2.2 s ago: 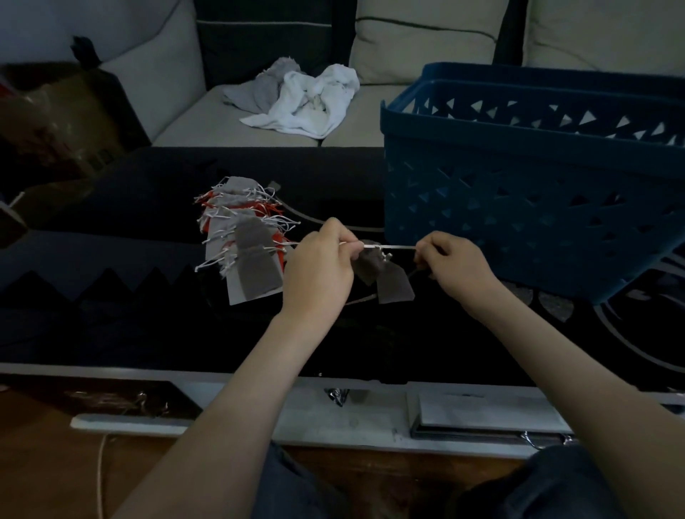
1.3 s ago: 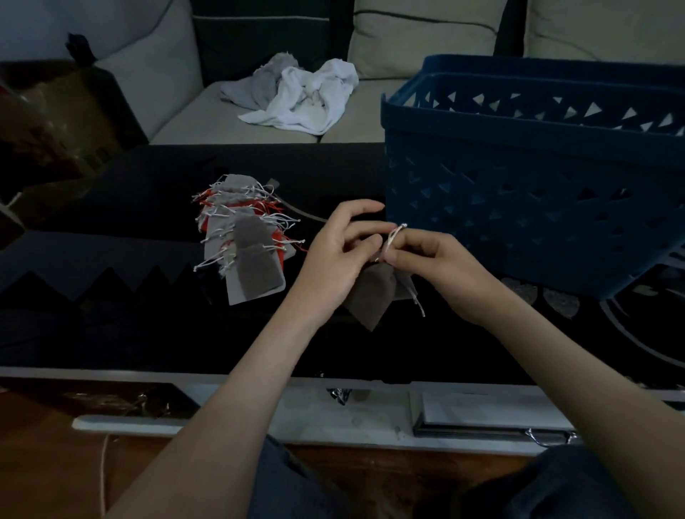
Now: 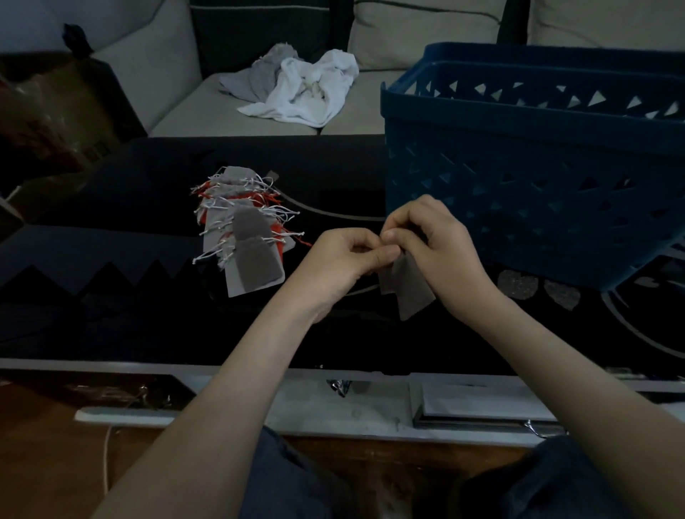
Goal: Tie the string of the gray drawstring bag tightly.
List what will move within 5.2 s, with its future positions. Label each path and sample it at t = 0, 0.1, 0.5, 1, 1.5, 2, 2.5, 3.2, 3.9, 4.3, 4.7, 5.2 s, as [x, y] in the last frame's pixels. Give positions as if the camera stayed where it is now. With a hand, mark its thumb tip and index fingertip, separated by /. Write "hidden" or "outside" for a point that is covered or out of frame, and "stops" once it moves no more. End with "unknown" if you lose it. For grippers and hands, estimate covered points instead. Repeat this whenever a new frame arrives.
small dark gray drawstring bag: [412, 287] [410, 282] [389, 275] [378, 289] [372, 283] [374, 289] [381, 285] [388, 291] [378, 284] [408, 281] [405, 293] [402, 301]
left hand: [397, 250]/[396, 259] [394, 243]/[396, 253] [381, 223]/[393, 228] [389, 237]/[402, 239] [374, 229]/[383, 230] [375, 234]/[391, 233] [380, 225]/[391, 235] [386, 233]/[400, 236] [379, 224]/[394, 228] [397, 223]/[412, 223] [390, 251]/[390, 250] [390, 261]/[391, 260]
right hand: [388, 232]/[384, 237] [384, 226]/[381, 227] [380, 248]/[367, 246] [393, 244]/[399, 270] [388, 233]/[380, 241] [382, 242]/[382, 215] [386, 237]/[385, 234] [401, 228]/[396, 234] [385, 239]/[386, 249] [401, 237]/[385, 240] [392, 248]/[393, 257] [388, 259]/[388, 265]

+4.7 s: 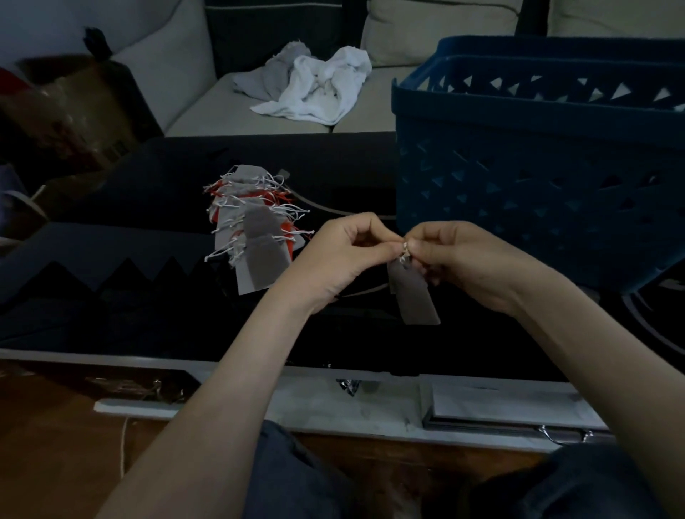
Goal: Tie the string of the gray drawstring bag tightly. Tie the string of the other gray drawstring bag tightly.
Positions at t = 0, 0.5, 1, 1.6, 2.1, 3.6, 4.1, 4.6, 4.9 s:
small dark gray drawstring bag: [414, 293] [412, 302] [417, 298] [410, 284] [420, 280] [387, 270] [404, 273] [390, 256] [385, 254]
small dark gray drawstring bag: [268, 263] [268, 263] [268, 263] [268, 263] [268, 263] [268, 263] [268, 263] [247, 261] [252, 253]
left hand: [399, 251]/[399, 249] [400, 260]/[400, 259] [393, 258]/[399, 257] [401, 237]/[408, 235] [404, 232]/[408, 228] [389, 232]/[380, 243] [361, 262]/[354, 252] [293, 266]/[281, 238] [290, 261]/[273, 252]
right hand: [401, 247]/[402, 257] [397, 258]/[397, 264] [400, 250]/[397, 254] [409, 241]/[399, 238] [411, 235]/[401, 231] [392, 250]/[391, 224] [411, 260]/[412, 236] [400, 248]/[390, 226] [378, 252]/[367, 225]

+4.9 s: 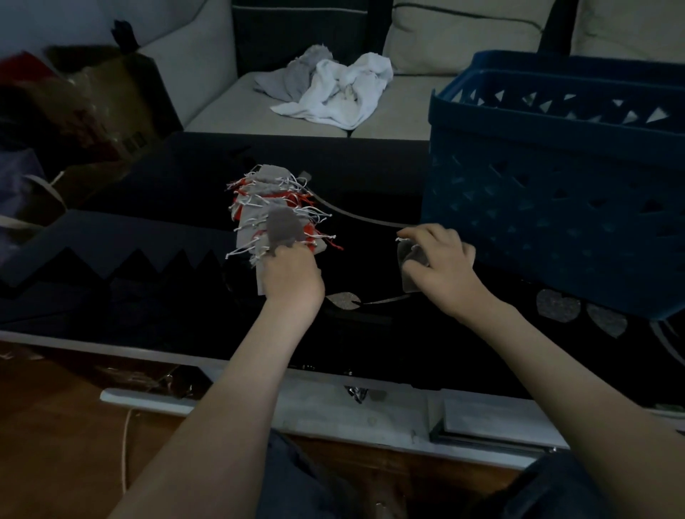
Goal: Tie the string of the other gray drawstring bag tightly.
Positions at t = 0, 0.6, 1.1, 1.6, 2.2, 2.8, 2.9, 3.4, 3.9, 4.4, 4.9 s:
small dark gray drawstring bag: [280, 255] [350, 263] [429, 272] [432, 275] [434, 277] [441, 300] [443, 302] [457, 301] [457, 302] [449, 318] [429, 303]
left hand: [313, 265]/[296, 254] [395, 254]/[389, 260] [388, 225]/[396, 279] [394, 231]/[418, 240] [375, 218]/[391, 232] [419, 263]/[432, 266] [423, 273]/[444, 268] [431, 241]/[449, 259] [422, 248]/[427, 262] [423, 252]/[430, 266] [396, 238]/[410, 252]
right hand: [406, 262]/[393, 234] [396, 224]/[371, 243] [423, 236]/[409, 234] [432, 238]/[418, 238] [449, 230]/[438, 241] [420, 247]/[420, 249] [417, 251]/[414, 251] [418, 240]/[407, 242] [417, 250]/[398, 223] [415, 251]/[413, 250] [397, 264]/[400, 238]

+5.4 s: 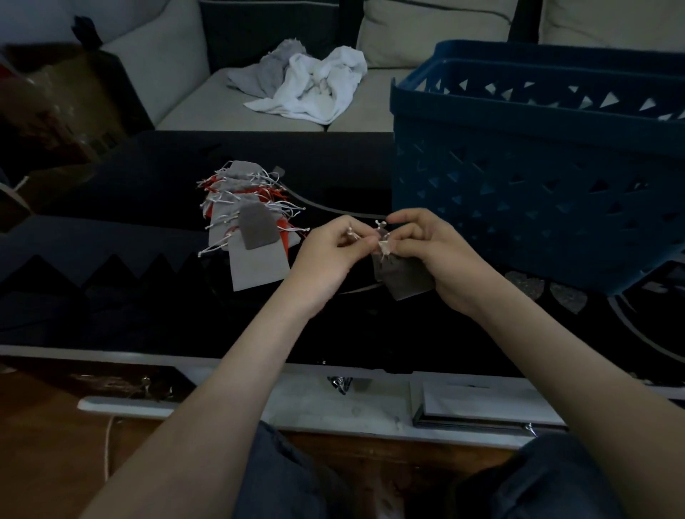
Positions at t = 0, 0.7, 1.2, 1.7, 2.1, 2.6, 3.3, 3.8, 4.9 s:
small dark gray drawstring bag: [405, 275] [390, 281] [386, 240] [374, 279] [367, 281] [367, 278] [409, 287] [382, 262] [393, 268]
left hand: [377, 238]/[381, 238] [381, 231]/[371, 232] [355, 218]/[356, 227] [377, 229]/[379, 239] [369, 221]/[371, 200] [380, 223]/[387, 227] [395, 243]/[394, 244] [366, 221]/[383, 223] [372, 220]/[377, 218]
right hand: [385, 245]/[383, 220] [379, 236]/[362, 235] [417, 222]/[412, 227] [386, 231]/[378, 231] [381, 240]/[379, 250] [377, 233]/[384, 226] [389, 228]/[387, 231] [389, 230]/[382, 232] [386, 225]/[390, 219]

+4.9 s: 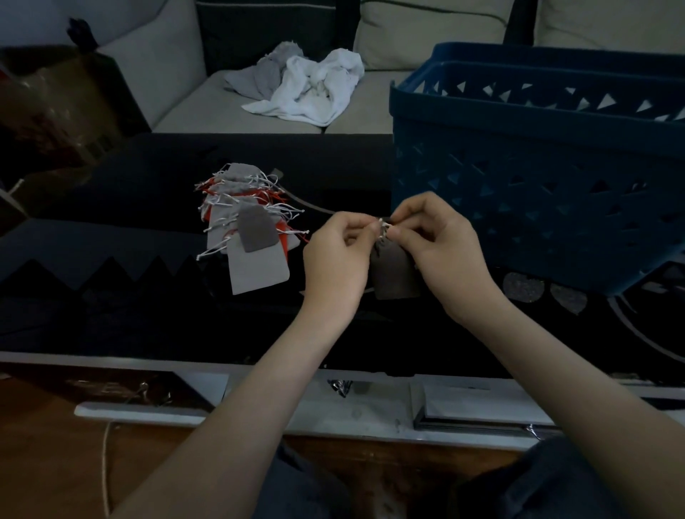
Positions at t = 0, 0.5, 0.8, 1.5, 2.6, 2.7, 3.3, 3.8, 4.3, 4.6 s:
small dark gray drawstring bag: [394, 271] [407, 273] [402, 273] [399, 278] [389, 283] [389, 281] [384, 268] [400, 273] [400, 272] [406, 276]
left hand: [373, 222]/[378, 220] [384, 229]/[398, 219] [384, 225]/[396, 222] [392, 231]/[400, 233] [386, 230]/[393, 231] [385, 227]/[395, 228] [377, 213]/[393, 208] [387, 223]/[397, 211] [388, 223]/[401, 215] [392, 226]/[405, 220]
right hand: [387, 227]/[391, 221] [394, 225]/[398, 225] [393, 226]/[396, 230] [396, 224]/[385, 232] [385, 240]/[385, 248] [389, 236]/[386, 246] [391, 215]/[382, 225] [392, 227]/[387, 229] [398, 225]/[394, 229] [400, 229]/[393, 238]

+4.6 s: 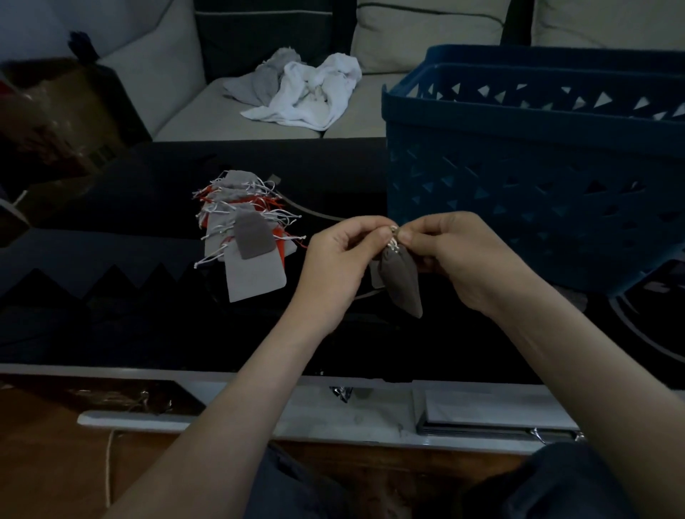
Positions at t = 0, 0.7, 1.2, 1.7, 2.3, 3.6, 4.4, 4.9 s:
left hand: [385, 231]/[398, 225] [376, 233]/[385, 227] [379, 236]/[387, 239] [375, 226]/[369, 223] [373, 223]/[375, 219] [379, 223]/[373, 218] [374, 218]/[380, 251] [393, 220]/[390, 247]
right hand: [394, 234]/[386, 243] [389, 238]/[392, 244] [402, 223]/[393, 221] [420, 237]/[411, 252] [381, 243]/[376, 239] [386, 227]/[381, 228] [384, 229]/[372, 223] [385, 221]/[380, 226]

